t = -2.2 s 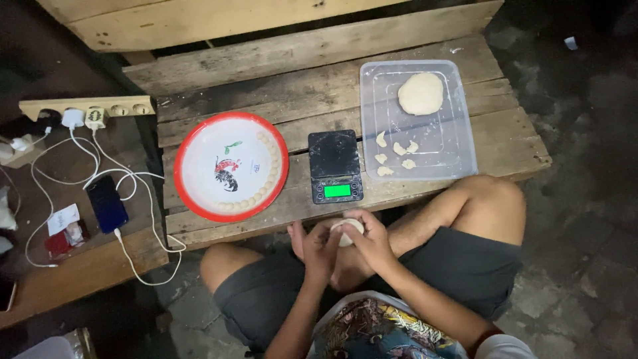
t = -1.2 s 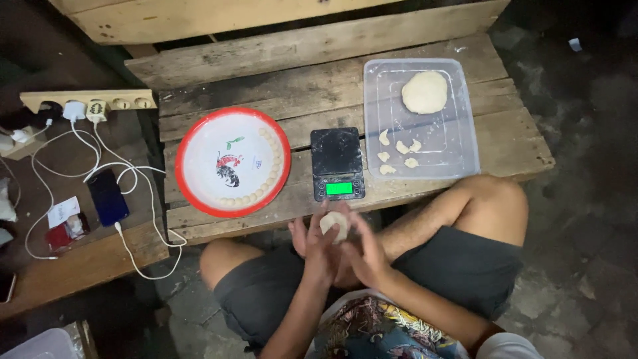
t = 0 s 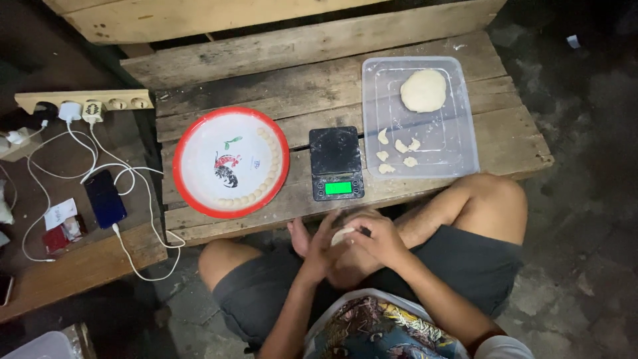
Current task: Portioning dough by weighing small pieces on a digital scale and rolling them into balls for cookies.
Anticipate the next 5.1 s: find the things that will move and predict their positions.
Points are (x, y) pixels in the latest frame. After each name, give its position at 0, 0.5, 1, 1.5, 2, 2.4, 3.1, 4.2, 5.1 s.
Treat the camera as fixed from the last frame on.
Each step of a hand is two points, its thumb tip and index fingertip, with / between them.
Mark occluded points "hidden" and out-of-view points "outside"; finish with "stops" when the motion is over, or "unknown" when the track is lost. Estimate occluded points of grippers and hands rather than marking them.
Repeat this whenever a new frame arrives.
hand-sized lump of dough: (342, 236) (345, 237) (345, 248) (328, 239) (329, 235) (335, 244) (332, 236) (338, 234) (337, 226)
small dough piece: hidden hidden (370, 239) (351, 152) (336, 153) stops
left hand: (353, 245)/(342, 215) (350, 241)/(342, 214) (343, 247)/(334, 234) (331, 236)/(329, 228) (333, 237)/(333, 224) (314, 212)/(299, 206) (324, 224)/(321, 205) (350, 235)/(343, 231) (344, 228)/(335, 224)
right hand: (345, 236)/(345, 227) (347, 246)/(348, 232) (374, 231)/(371, 226) (355, 152)/(355, 141) (343, 157)/(349, 152) (333, 240)/(331, 234) (336, 238)/(336, 226) (352, 233)/(347, 226) (376, 180)/(370, 180)

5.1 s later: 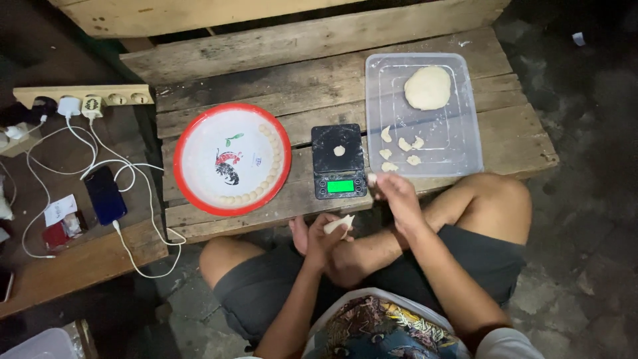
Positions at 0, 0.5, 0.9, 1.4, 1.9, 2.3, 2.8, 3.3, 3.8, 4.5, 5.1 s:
hand-sized lump of dough: (338, 224) (342, 229) (339, 229) (334, 232) (337, 233) (339, 234) (340, 236) (341, 206) (343, 219) (344, 237) (343, 235)
left hand: (345, 226)/(337, 223) (354, 232)/(345, 228) (345, 227)/(338, 218) (336, 232)/(313, 207) (338, 221)/(335, 213) (341, 222)/(340, 213) (343, 222)/(341, 213) (345, 208)/(346, 179) (337, 181)/(342, 156) (344, 216)/(341, 225) (346, 221)/(346, 216)
right hand: (377, 179)/(372, 179) (339, 148)/(345, 149) (353, 229)/(349, 220) (340, 229)/(339, 225) (356, 163)/(355, 158) (353, 155)/(349, 148) (348, 155)/(351, 154) (353, 156)/(356, 158) (362, 150)/(358, 150) (340, 223)/(347, 216) (344, 157)/(351, 148)

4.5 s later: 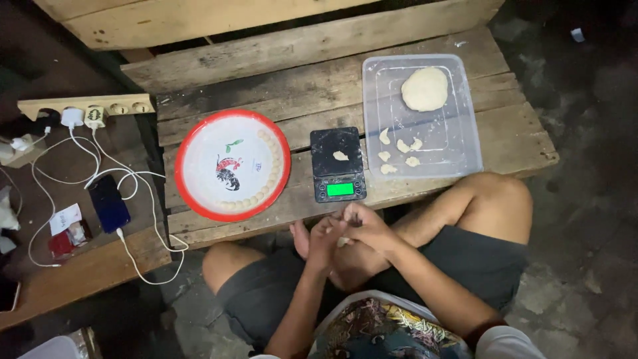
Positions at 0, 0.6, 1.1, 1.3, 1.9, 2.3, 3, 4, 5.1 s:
small dough piece: (340, 156) (340, 156) (385, 142) (431, 145) (431, 147) (438, 146) hidden (437, 149) (437, 149)
left hand: (343, 219)/(340, 228) (346, 224)/(345, 218) (347, 225)/(347, 217) (349, 224)/(348, 217) (347, 223)/(347, 215) (347, 224)/(348, 215) (347, 224)/(347, 214) (366, 238)/(370, 217) (342, 242)/(332, 219)
right hand: (339, 227)/(346, 219) (342, 160)/(349, 151) (383, 148)/(386, 144) (434, 144)/(432, 143) (445, 154)/(437, 144) (453, 150)/(452, 141) (423, 145)/(428, 134) (384, 233)/(377, 191) (345, 251)/(339, 247)

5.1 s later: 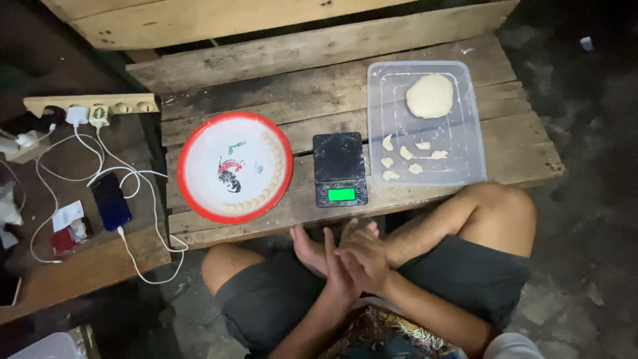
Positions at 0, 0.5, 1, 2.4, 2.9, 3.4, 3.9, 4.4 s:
hand-sized lump of dough: hidden (355, 232) (351, 232) (341, 236) (341, 238) (342, 239) (333, 235) (338, 236)
small dough piece: hidden hidden hidden hidden hidden hidden (367, 183) (339, 163)
left hand: (342, 245)/(331, 220) (365, 235)/(365, 235) (349, 231)/(350, 225) (345, 236)/(343, 232) (333, 224)/(326, 241) (346, 233)/(340, 238) (334, 222)/(329, 228) (342, 227)/(336, 234)
right hand: (344, 253)/(337, 249) (361, 223)/(358, 197) (354, 220)/(348, 213) (345, 239)/(343, 230) (339, 245)/(338, 239) (351, 237)/(350, 233) (369, 183)/(365, 179) (346, 156)/(347, 150)

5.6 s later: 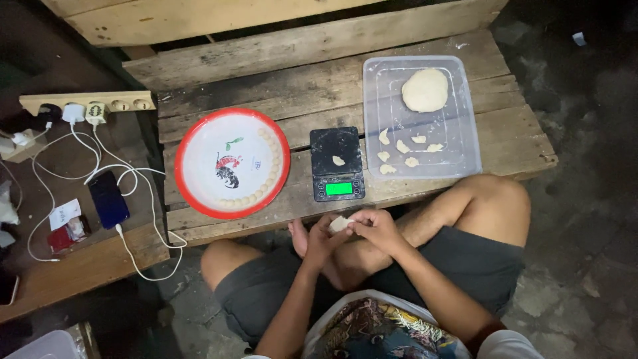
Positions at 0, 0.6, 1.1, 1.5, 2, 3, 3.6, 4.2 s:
left hand: (353, 232)/(344, 224) (345, 221)/(337, 221) (349, 224)/(342, 220) (337, 218)/(339, 220) (348, 224)/(342, 225) (351, 227)/(347, 224) (342, 223)/(341, 221) (336, 220)/(336, 217)
right hand: (352, 227)/(348, 224) (368, 182)/(363, 183) (342, 156)/(347, 154) (350, 226)/(353, 229) (350, 225)/(347, 224) (343, 158)/(344, 159) (357, 209)/(357, 208) (339, 228)/(335, 213)

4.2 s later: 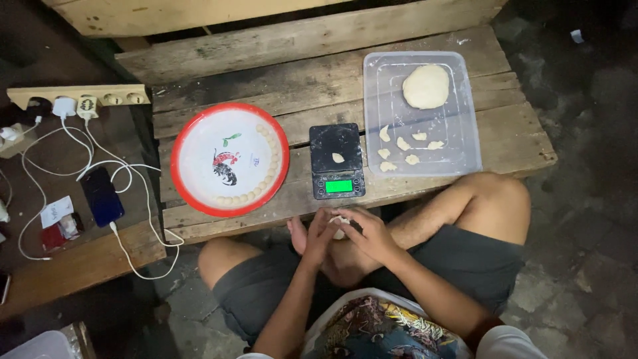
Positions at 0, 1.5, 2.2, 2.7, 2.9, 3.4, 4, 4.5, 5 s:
hand-sized lump of dough: (339, 226) (348, 229) (349, 228) (345, 228) (340, 232) (347, 232) (346, 231) (345, 231) (352, 230)
small dough piece: (338, 158) (437, 147) (439, 156) stops
left hand: (337, 217)/(337, 214) (350, 221)/(349, 217) (352, 223)/(350, 218) (335, 216)/(336, 204) (327, 210)/(324, 207) (344, 224)/(341, 209) (348, 223)/(351, 210) (340, 226)/(339, 207) (355, 229)/(355, 224)
right hand: (340, 225)/(336, 210) (435, 153)/(438, 149) (446, 150)/(450, 147) (357, 224)/(360, 205) (343, 240)/(339, 227) (338, 240)/(339, 215) (345, 234)/(341, 205) (340, 239)/(341, 224) (363, 227)/(357, 222)

